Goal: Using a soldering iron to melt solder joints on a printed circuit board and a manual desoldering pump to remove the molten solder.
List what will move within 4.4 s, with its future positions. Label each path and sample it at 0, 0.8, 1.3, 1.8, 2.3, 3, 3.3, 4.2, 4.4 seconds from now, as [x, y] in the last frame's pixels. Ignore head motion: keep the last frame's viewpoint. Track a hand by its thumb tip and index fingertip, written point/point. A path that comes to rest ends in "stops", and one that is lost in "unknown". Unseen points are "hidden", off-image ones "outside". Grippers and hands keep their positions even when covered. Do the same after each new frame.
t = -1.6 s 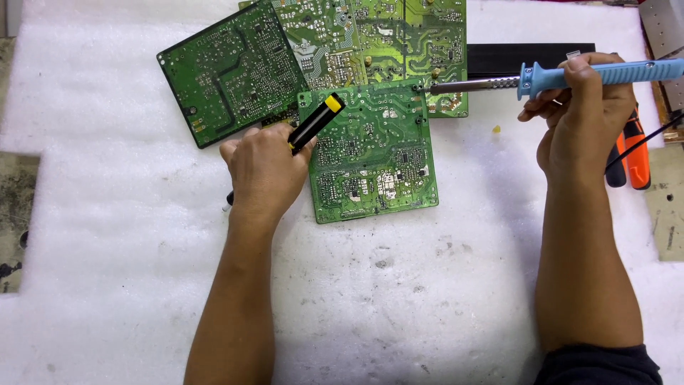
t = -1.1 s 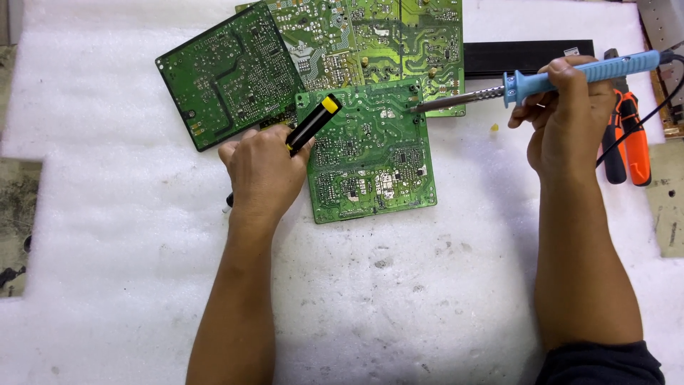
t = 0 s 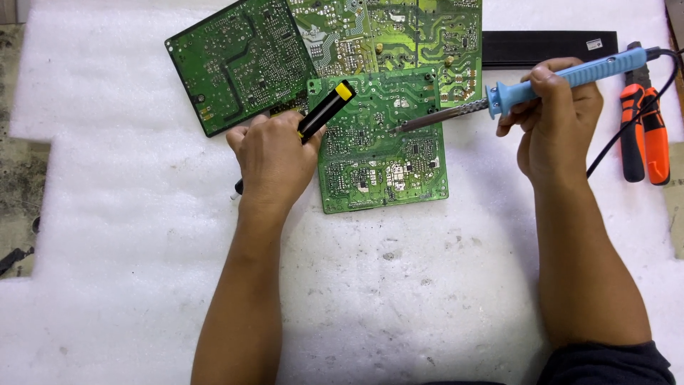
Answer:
blue soldering iron: [526, 92] [505, 104] [488, 109] [463, 147] [444, 128] [346, 102] [295, 90] [216, 87] [231, 89]
black and yellow desoldering pump: [298, 135] [285, 90] [386, 123] [436, 196] [431, 179] [467, 136] [482, 135] [475, 92] [488, 86]
left hand: [323, 130]/[308, 130] [311, 100]/[311, 68] [403, 143]/[397, 126] [433, 199]/[437, 169] [430, 182]/[435, 146] [371, 126]/[363, 126] [318, 97]/[251, 83] [206, 63]/[257, 74] [230, 70]/[265, 79]
right hand: [538, 73]/[533, 81] [515, 84]/[512, 92] [498, 103]/[496, 97] [504, 192]/[489, 123] [653, 237]/[667, 173] [469, 125]/[477, 121] [492, 122]/[501, 119] [519, 63]/[514, 69] [539, 62]/[513, 71]

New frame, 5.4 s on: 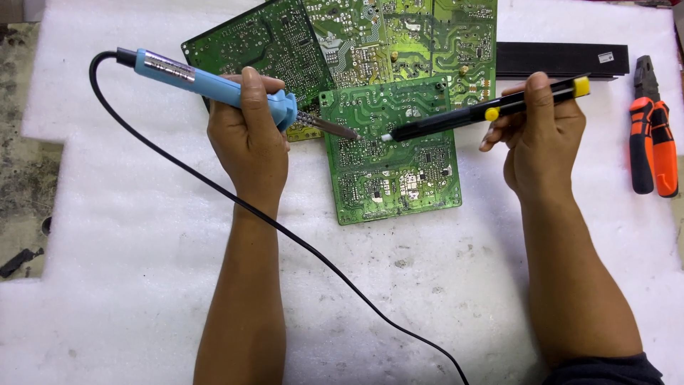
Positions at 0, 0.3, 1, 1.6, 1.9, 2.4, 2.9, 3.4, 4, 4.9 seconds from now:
blue soldering iron: [250, 99] [263, 107] [263, 112] [259, 108] [259, 109] [241, 105] [228, 113] [212, 112] stops
black and yellow desoldering pump: [486, 112] [496, 122] [508, 111] [516, 103] [521, 99] [484, 100] [458, 107] [428, 131] [407, 152] [468, 141]
left hand: [247, 76]/[279, 91] [261, 82]/[289, 90] [257, 75]/[267, 84] [241, 79]/[261, 84] [241, 78]/[261, 83] [220, 77]/[239, 81] [205, 88]/[227, 86] [191, 83]/[211, 85] [193, 84]/[213, 84] [189, 83]/[207, 78]
right hand: [538, 76]/[504, 99] [544, 77]/[510, 102] [557, 71]/[524, 93] [574, 65]/[537, 86] [584, 65]/[548, 85] [537, 79]/[508, 88] [490, 107]/[484, 95] [450, 146]/[453, 126] [420, 169]/[429, 148] [488, 140]/[493, 133]

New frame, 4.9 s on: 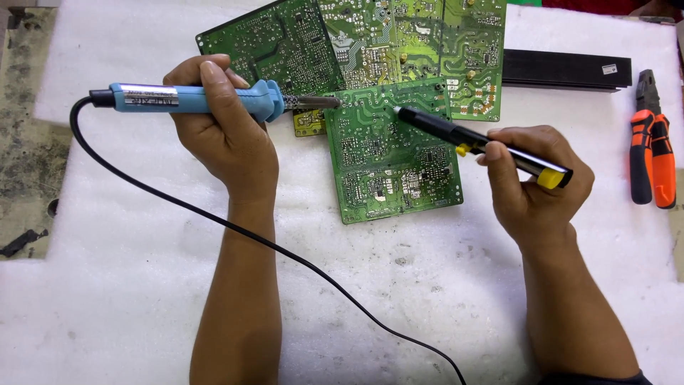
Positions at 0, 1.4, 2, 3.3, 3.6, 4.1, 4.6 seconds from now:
blue soldering iron: [230, 101] [225, 102] [267, 107] [302, 113] [298, 112] [277, 107] [269, 105]
black and yellow desoldering pump: [474, 142] [468, 167] [532, 138] [513, 148] [485, 145] [490, 132] [506, 111]
left hand: [208, 70]/[225, 67] [201, 72]/[220, 68] [246, 73]/[266, 72] [304, 81]/[316, 81] [297, 79]/[312, 81] [263, 74]/[275, 78] [248, 75]/[266, 76]
right hand: [494, 141]/[499, 136] [497, 148]/[492, 149] [561, 113]/[545, 129] [537, 127]/[528, 137] [512, 123]/[506, 132] [500, 111]/[473, 122] [535, 88]/[497, 100]

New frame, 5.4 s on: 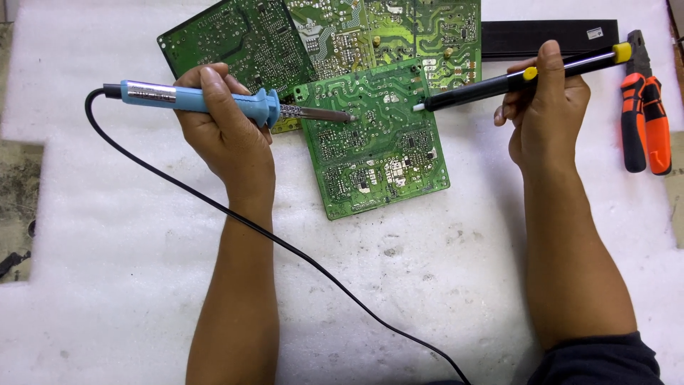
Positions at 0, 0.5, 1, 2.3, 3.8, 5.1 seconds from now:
blue soldering iron: [233, 104] [235, 103] [239, 105] [241, 106] [222, 113] [241, 106]
black and yellow desoldering pump: [524, 79] [528, 78] [543, 73] [524, 69] [473, 119] [470, 108]
left hand: [206, 74]/[227, 74] [212, 74]/[228, 73] [218, 74]/[230, 73] [218, 75]/[231, 71] [153, 78]/[207, 70] [191, 89]/[220, 65]
right hand: [552, 43]/[512, 73] [557, 41]/[516, 71] [578, 42]/[534, 66] [560, 42]/[517, 59] [477, 84]/[452, 118] [486, 74]/[455, 100]

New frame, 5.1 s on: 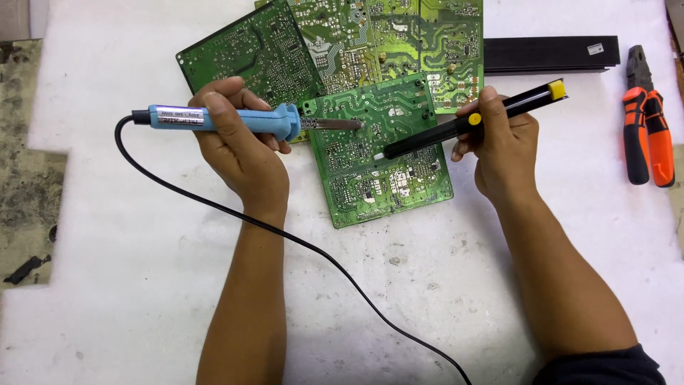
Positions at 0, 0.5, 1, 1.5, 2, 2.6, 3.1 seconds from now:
blue soldering iron: [254, 121] [250, 126] [247, 127] [246, 127] [241, 125] [226, 121] [213, 121]
black and yellow desoldering pump: [472, 122] [463, 131] [496, 111] [494, 106] [497, 106] [459, 120] [428, 126]
left hand: [209, 107]/[236, 83] [207, 111]/[230, 83] [202, 108]/[233, 89] [202, 108]/[232, 91] [197, 107]/[227, 89] [179, 105]/[212, 87] [162, 105]/[193, 87]
right hand: [488, 90]/[458, 114] [473, 101]/[444, 120] [511, 78]/[485, 103] [518, 76]/[485, 97] [523, 75]/[488, 98] [473, 98]/[448, 107] [438, 111]/[423, 112]

